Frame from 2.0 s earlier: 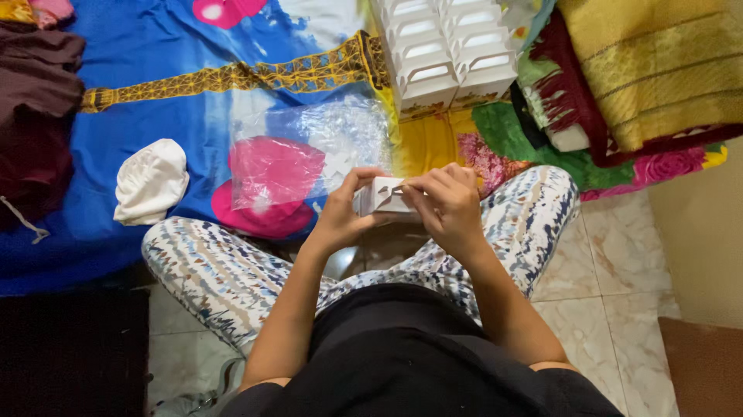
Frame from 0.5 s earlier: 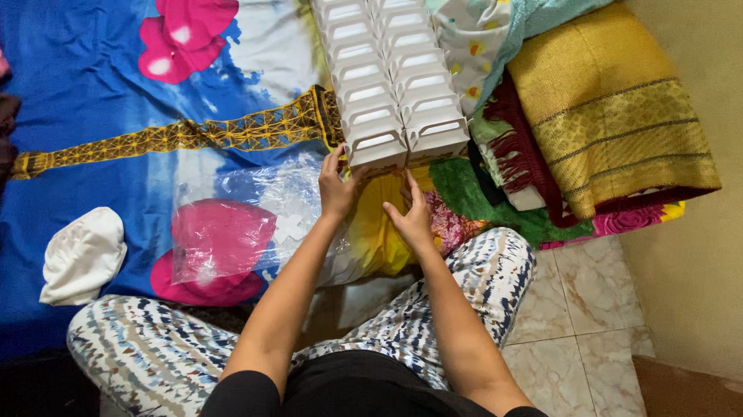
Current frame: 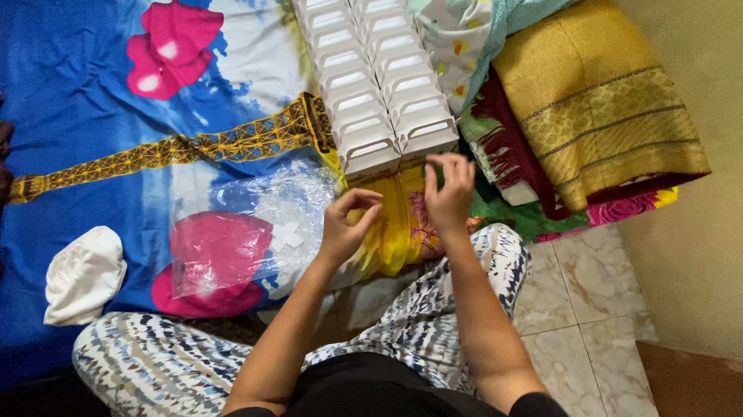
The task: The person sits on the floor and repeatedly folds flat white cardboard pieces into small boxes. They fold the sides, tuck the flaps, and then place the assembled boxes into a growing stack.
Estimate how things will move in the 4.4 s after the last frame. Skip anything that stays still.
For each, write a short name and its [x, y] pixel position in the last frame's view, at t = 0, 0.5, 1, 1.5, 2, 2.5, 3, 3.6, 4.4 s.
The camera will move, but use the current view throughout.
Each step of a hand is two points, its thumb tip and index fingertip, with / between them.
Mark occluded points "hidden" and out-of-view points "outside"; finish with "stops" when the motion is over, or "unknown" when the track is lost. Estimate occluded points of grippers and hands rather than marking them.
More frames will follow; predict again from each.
white cardboard gift box with handle: [427, 138] [423, 146] [414, 238] [367, 358] [378, 401] [349, 405] [325, 386] [305, 307] [321, 373]
left hand: [377, 208]/[377, 200] [364, 211]/[362, 202] [369, 237]/[357, 213] [334, 284]/[338, 256] [353, 313]/[339, 308] [348, 319]/[335, 317] [322, 298]/[314, 307] [345, 295]/[327, 303] [327, 292]/[315, 295]
right hand: [427, 167]/[431, 159] [435, 140]/[439, 133] [454, 206]/[453, 203] [420, 271]/[395, 256] [401, 332]/[403, 319] [372, 343]/[375, 334] [348, 322]/[350, 314] [399, 272]/[402, 264] [351, 311]/[354, 302]

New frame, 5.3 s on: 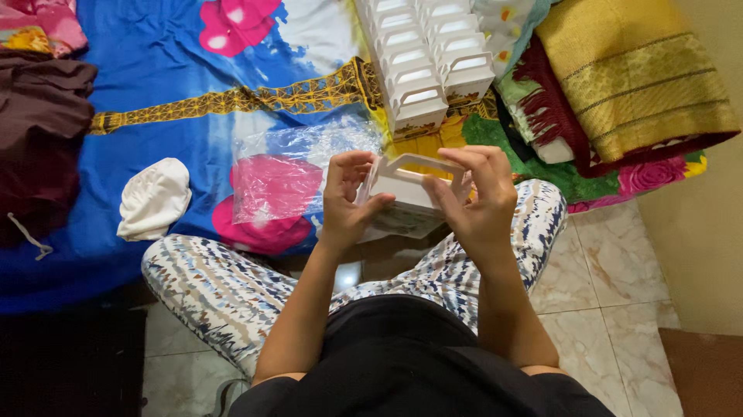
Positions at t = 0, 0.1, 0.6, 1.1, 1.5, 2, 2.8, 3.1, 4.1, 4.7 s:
white cardboard gift box with handle: [409, 197] [406, 199] [404, 209] [400, 209] [397, 186] [364, 141] [382, 194] [380, 199] [381, 204] [397, 174]
left hand: [393, 196]/[367, 157] [393, 202]/[367, 155] [387, 221]/[377, 168] [385, 219]/[373, 168] [375, 200]/[358, 158] [328, 159]/[345, 142] [365, 179]/[357, 146] [373, 184]/[360, 149] [366, 193]/[373, 158] [402, 194]/[359, 141]
right hand: [431, 177]/[445, 156] [434, 172]/[444, 162] [433, 192]/[443, 183] [432, 185]/[439, 179] [413, 206]/[418, 189] [387, 208]/[457, 131] [388, 215]/[394, 170] [389, 197]/[385, 174] [391, 193]/[387, 170] [410, 174]/[414, 149]

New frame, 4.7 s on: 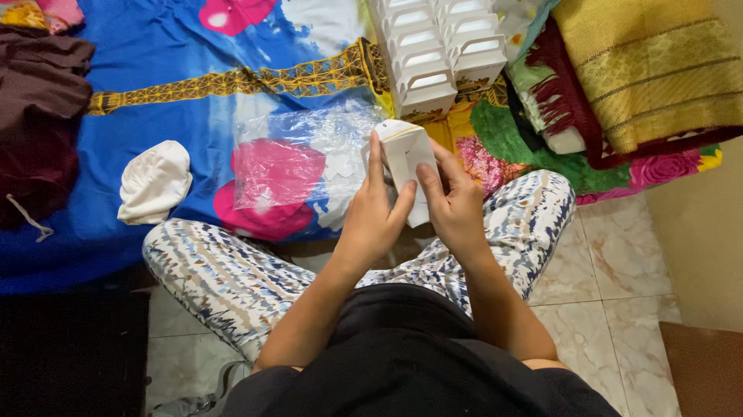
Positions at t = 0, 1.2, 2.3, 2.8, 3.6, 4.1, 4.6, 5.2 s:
white cardboard gift box with handle: [406, 166] [412, 157] [416, 151] [412, 153] [406, 145] [409, 156] [406, 178] [415, 147]
left hand: [412, 187]/[368, 130] [403, 192]/[385, 126] [402, 176]/[395, 133] [398, 168]/[393, 135] [415, 182]/[386, 130] [394, 171]/[392, 144] [394, 167]/[386, 156] [379, 197]/[390, 142]
right hand: [421, 166]/[425, 139] [433, 164]/[445, 126] [436, 160]/[446, 126] [433, 165]/[438, 132] [407, 174]/[429, 130] [428, 168]/[449, 124] [441, 159]/[440, 153] [467, 143]/[462, 136]

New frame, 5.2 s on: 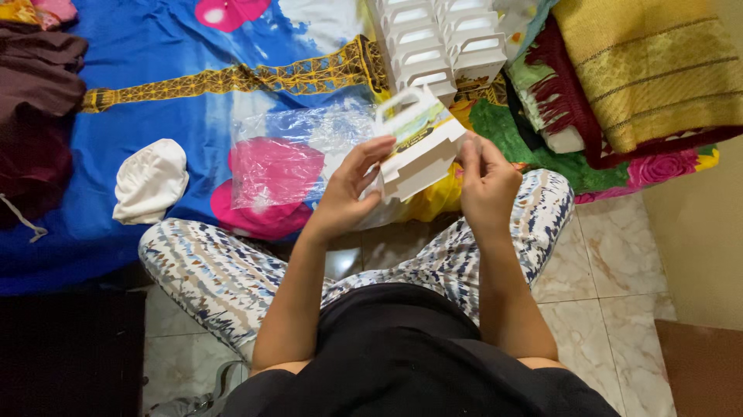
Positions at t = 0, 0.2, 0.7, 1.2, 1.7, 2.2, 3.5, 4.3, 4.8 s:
white cardboard gift box with handle: [416, 145] [411, 125] [388, 155] [395, 188] [395, 203] [400, 198] [391, 171] [349, 154] [347, 161]
left hand: [379, 195]/[391, 139] [367, 171]/[337, 117] [372, 165]/[353, 141] [375, 160]/[371, 150] [388, 182]/[382, 148] [380, 158]/[364, 157] [357, 153]/[362, 158] [349, 156]/[332, 130] [348, 161]/[334, 134]
right hand: [467, 141]/[462, 134] [474, 141]/[467, 128] [469, 144]/[454, 129] [431, 157]/[427, 152] [440, 155]/[426, 154] [430, 148]/[425, 156] [435, 146]/[439, 177] [365, 160]/[375, 139] [346, 168]/[354, 137]

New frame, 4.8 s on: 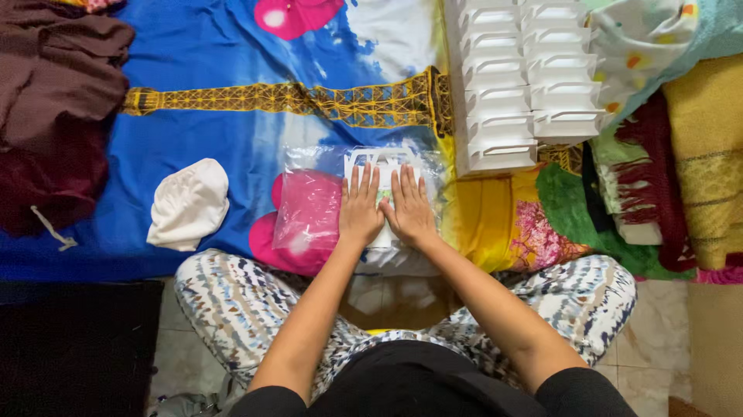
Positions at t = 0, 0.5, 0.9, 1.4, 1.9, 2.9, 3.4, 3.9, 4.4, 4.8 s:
white cardboard gift box with handle: [568, 125] [568, 125] [568, 125] [568, 125] [561, 127] [559, 308] [511, 346] [515, 319] [498, 313] [489, 350]
left hand: [386, 198]/[375, 167] [385, 199]/[373, 168] [384, 199]/[375, 166] [392, 206]/[396, 196] [478, 241]/[486, 237] [530, 273]/[522, 259] [487, 296]/[483, 293] [472, 320]/[473, 290] [495, 333]/[476, 306] [471, 308]/[466, 308]
right hand: [381, 204]/[396, 171] [381, 207]/[394, 174] [379, 205]/[394, 173] [456, 223]/[449, 216] [541, 148]/[565, 110] [585, 291]/[580, 282] [519, 320]/[519, 307] [537, 340]/[550, 324] [539, 310]/[534, 296] [509, 328]/[509, 316]

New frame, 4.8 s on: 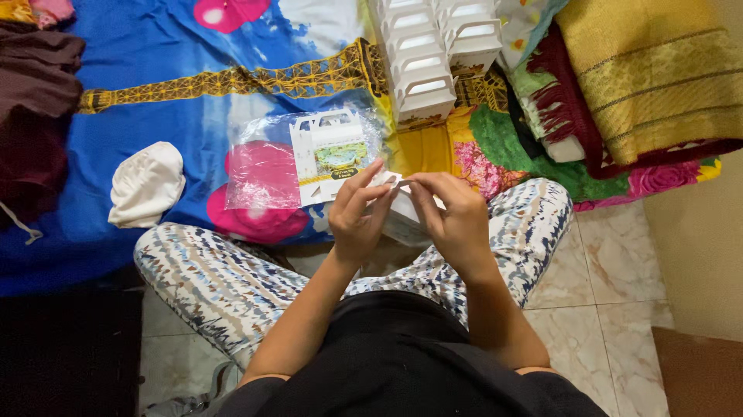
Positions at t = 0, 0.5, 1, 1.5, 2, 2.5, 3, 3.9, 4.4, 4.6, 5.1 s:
white cardboard gift box with handle: [402, 208] [391, 195] [405, 207] [400, 185] [379, 145] [393, 186] [392, 201] [400, 186] stops
left hand: [392, 191]/[384, 187] [383, 190]/[372, 175] [396, 226]/[384, 178] [386, 204]/[372, 169] [343, 160]/[349, 149] [383, 199]/[360, 143] [382, 184]/[377, 163] [406, 194]/[372, 154] [385, 190]/[367, 146] [383, 189]/[368, 146] [386, 179]/[372, 141]
right hand: [413, 186]/[412, 177] [413, 187]/[410, 180] [426, 198]/[434, 189] [433, 190]/[448, 161] [393, 202]/[457, 137] [409, 209]/[415, 157] [396, 194]/[395, 172] [418, 173]/[421, 153] [411, 178]/[415, 155] [411, 179]/[415, 156] [411, 181]/[421, 147]

